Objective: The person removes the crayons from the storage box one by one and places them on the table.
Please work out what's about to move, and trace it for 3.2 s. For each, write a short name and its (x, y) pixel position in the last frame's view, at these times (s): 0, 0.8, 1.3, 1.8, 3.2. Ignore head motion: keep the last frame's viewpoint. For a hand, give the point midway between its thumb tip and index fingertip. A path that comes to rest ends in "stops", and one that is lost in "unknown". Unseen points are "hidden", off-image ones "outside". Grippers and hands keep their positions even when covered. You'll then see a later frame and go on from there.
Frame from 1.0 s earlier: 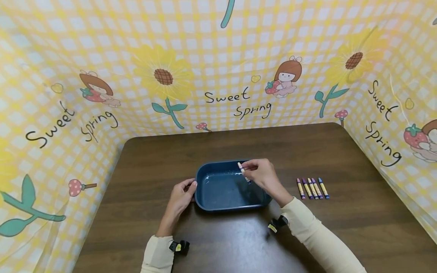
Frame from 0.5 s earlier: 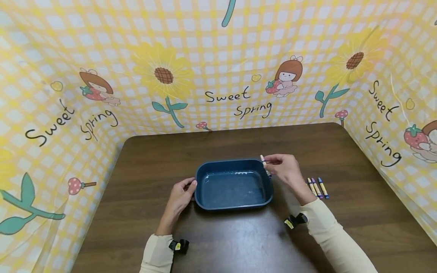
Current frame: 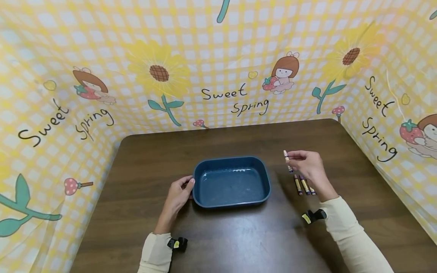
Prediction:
pale pink crayon: (288, 161) (311, 167) (321, 173) (327, 178) (325, 182)
right hand: (278, 157) (299, 164) (310, 169) (316, 175) (315, 179)

